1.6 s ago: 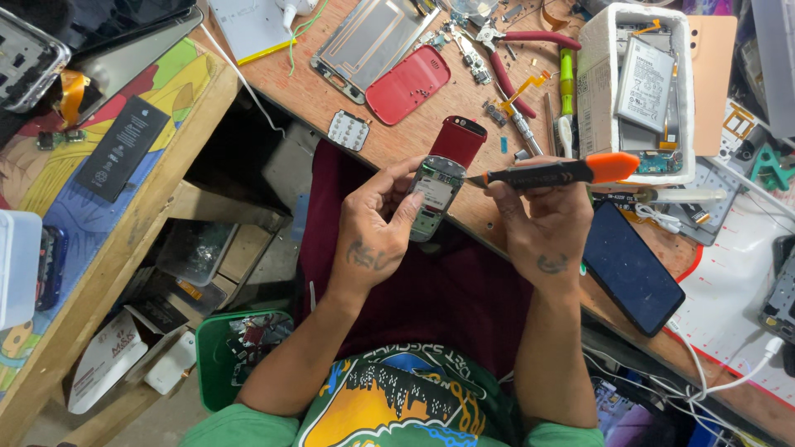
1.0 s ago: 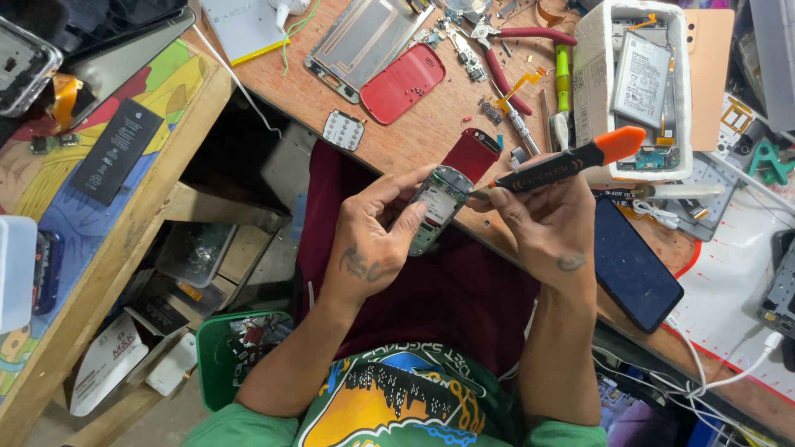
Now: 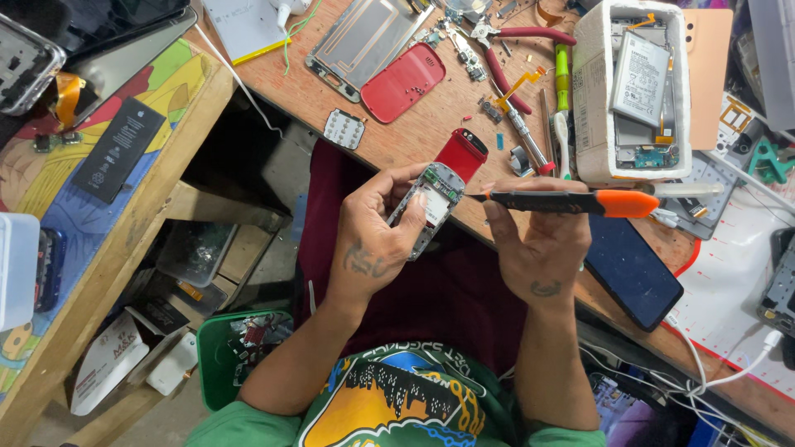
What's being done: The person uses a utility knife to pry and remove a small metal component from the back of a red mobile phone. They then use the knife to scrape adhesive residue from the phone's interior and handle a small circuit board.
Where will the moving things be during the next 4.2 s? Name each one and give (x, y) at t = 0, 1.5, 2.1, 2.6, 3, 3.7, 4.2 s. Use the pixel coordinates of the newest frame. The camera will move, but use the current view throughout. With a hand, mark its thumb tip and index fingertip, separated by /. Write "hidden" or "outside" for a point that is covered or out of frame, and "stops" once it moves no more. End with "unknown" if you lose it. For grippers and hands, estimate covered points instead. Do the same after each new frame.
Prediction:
partly disassembled red flip phone: (441, 190) (448, 193) (447, 196) (449, 200) (444, 200) (447, 205) (463, 203)
black and orange utility knife: (565, 201) (549, 171) (554, 186) (557, 187) (574, 206) (564, 221) (566, 218)
left hand: (425, 197)/(433, 170) (431, 200)/(440, 176) (435, 205)/(443, 177) (446, 216)/(447, 189) (441, 215)/(441, 189) (441, 209)/(444, 197) (455, 206)/(455, 198)
right hand: (491, 207)/(526, 185) (479, 198)/(502, 183) (480, 202)/(504, 179) (485, 207)/(498, 191) (490, 217)/(509, 196) (483, 216)/(498, 200) (498, 208)/(508, 196)

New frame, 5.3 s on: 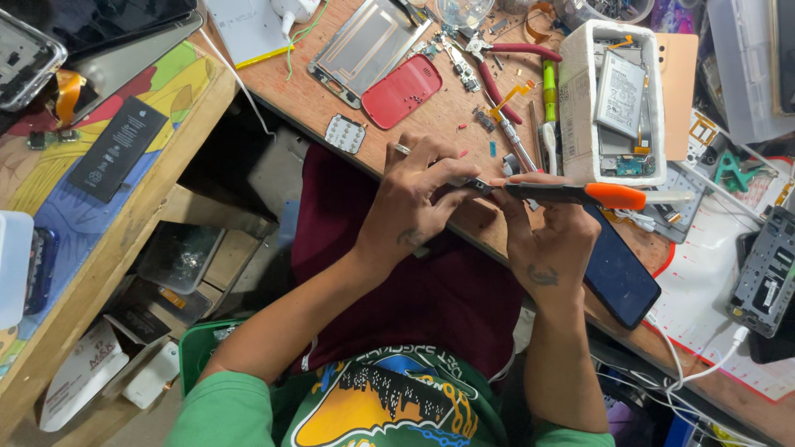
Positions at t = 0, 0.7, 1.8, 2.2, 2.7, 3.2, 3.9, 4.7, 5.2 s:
black and orange utility knife: (569, 194) (556, 206) (571, 136) (557, 183) (562, 130) (529, 200) (555, 116) (557, 144) (533, 122)
left hand: (469, 195)/(474, 168) (458, 179)/(477, 168) (454, 175)/(476, 168) stops
right hand: (501, 192)/(516, 179) (501, 188)/(516, 180) (498, 184)/(520, 172) (498, 184)/(515, 173) (493, 181)/(506, 167) (495, 187)/(502, 175) (492, 180)/(506, 167) (498, 184)/(507, 175) (491, 174)/(494, 166)

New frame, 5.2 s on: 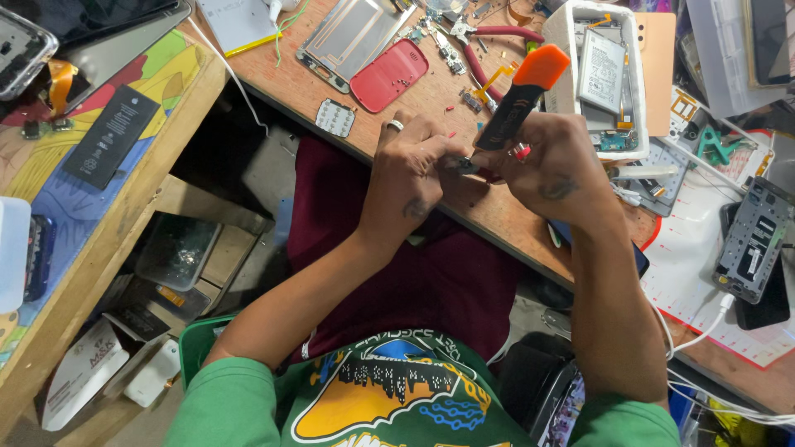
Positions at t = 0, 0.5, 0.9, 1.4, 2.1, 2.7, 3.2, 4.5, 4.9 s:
partly disassembled red flip phone: (463, 166) (465, 166) (464, 168) (465, 166) (460, 143) (462, 172) (465, 178) (463, 187) (462, 184)
black and orange utility knife: (518, 103) (515, 98) (512, 103) (516, 93) (636, 146) (575, 194) (546, 222) (543, 128) (560, 126)
left hand: (441, 157)/(464, 150) (436, 169)/(462, 151) (443, 167)/(465, 153) (454, 161)/(467, 148) (447, 144)/(448, 123) (448, 175)/(447, 161) (455, 189)/(449, 173) (455, 198)/(453, 181) (454, 193)/(448, 175)
right hand: (480, 157)/(483, 149) (479, 159)/(480, 148) (479, 161)/(480, 149) (482, 158)/(483, 144) (530, 156)/(541, 145) (485, 185)/(511, 168) (474, 185)/(496, 177) (476, 184)/(491, 168) (484, 183)/(497, 158)

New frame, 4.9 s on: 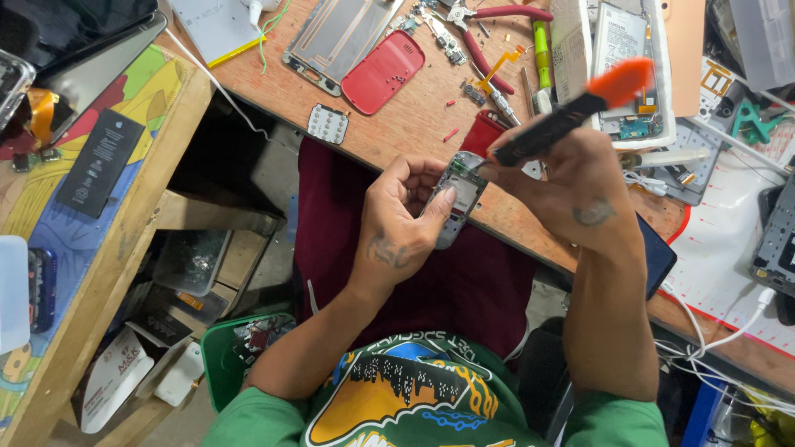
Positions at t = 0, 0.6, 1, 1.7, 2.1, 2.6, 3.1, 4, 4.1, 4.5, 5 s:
partly disassembled red flip phone: (463, 181) (464, 187) (466, 187) (461, 189) (457, 187) (458, 191) (456, 196) stops
black and orange utility knife: (566, 117) (577, 223) (560, 247) (551, 260) (512, 270) (574, 217) (561, 182) (550, 145) (548, 141) (557, 138) (607, 210)
left hand: (454, 192)/(448, 172) (454, 207)/(440, 182) (455, 212)/(441, 187) (452, 214)/(437, 189) (455, 216)/(437, 191) (449, 219)/(435, 193) (448, 221)/(436, 196) (445, 217)/(437, 195) (444, 217)/(438, 195) (445, 216)/(439, 194) (443, 222)/(431, 195)
right hand: (485, 181)/(498, 154) (492, 199)/(505, 185) (489, 199)/(503, 192) (487, 201)/(496, 198) (466, 217)/(480, 205) (484, 198)/(498, 187) (482, 201)/(495, 187) (478, 204)/(491, 183) (479, 203)/(493, 182) (482, 208)/(495, 180) (502, 218)/(521, 199)

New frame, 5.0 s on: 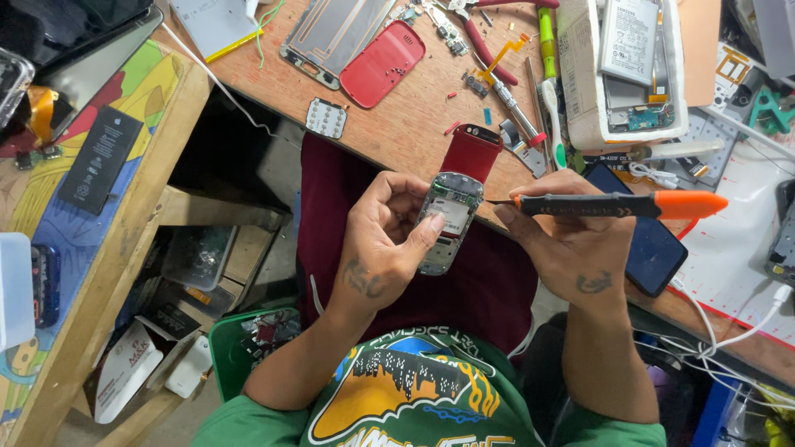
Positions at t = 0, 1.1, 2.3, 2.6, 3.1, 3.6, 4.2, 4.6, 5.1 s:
partly disassembled red flip phone: (455, 197) (461, 201) (459, 196) (457, 190) (453, 185) stops
black and orange utility knife: (611, 205) (592, 185) (567, 179) (562, 174) (556, 175) (551, 173) stops
left hand: (441, 218)/(429, 191) (450, 226)/(431, 198) (456, 212)/(451, 187) (456, 206)/(449, 182) (450, 201)/(452, 176) (457, 200)/(459, 181) (461, 198)/(460, 179) (458, 196)/(459, 183) (460, 200)/(458, 188)
right hand: (502, 214)/(521, 194) (503, 203)/(519, 181) (500, 201)/(511, 186) (497, 193)/(509, 181) (493, 192)/(500, 178) stops

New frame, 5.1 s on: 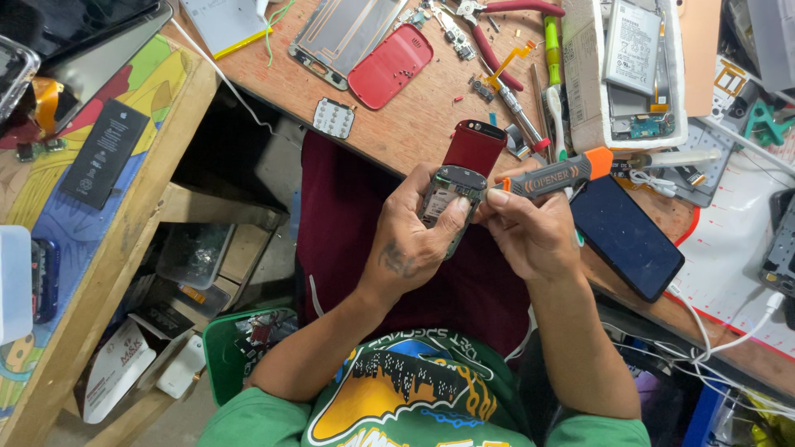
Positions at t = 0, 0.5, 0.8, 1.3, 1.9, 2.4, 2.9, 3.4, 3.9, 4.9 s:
black and orange utility knife: (553, 176) (549, 174) (571, 184) (536, 246) (529, 246) (507, 252) (565, 172) (579, 219) (549, 226) (554, 134)
left hand: (467, 202)/(465, 190) (466, 201)/(463, 189) (459, 193)/(455, 183) (464, 194)/(457, 186) (467, 195)/(454, 189) (463, 189)/(448, 186) (463, 199)/(452, 190) (463, 196)/(452, 191) (465, 197)/(451, 190) (463, 204)/(453, 197)
right hand: (500, 193)/(500, 184) (501, 190)/(502, 181) (493, 199)/(507, 179) (469, 202)/(482, 190) (473, 206)/(483, 192) (473, 204)/(477, 186) (479, 203)/(487, 185) (492, 205)/(503, 185) (484, 209)/(492, 191) (498, 193)/(507, 176)

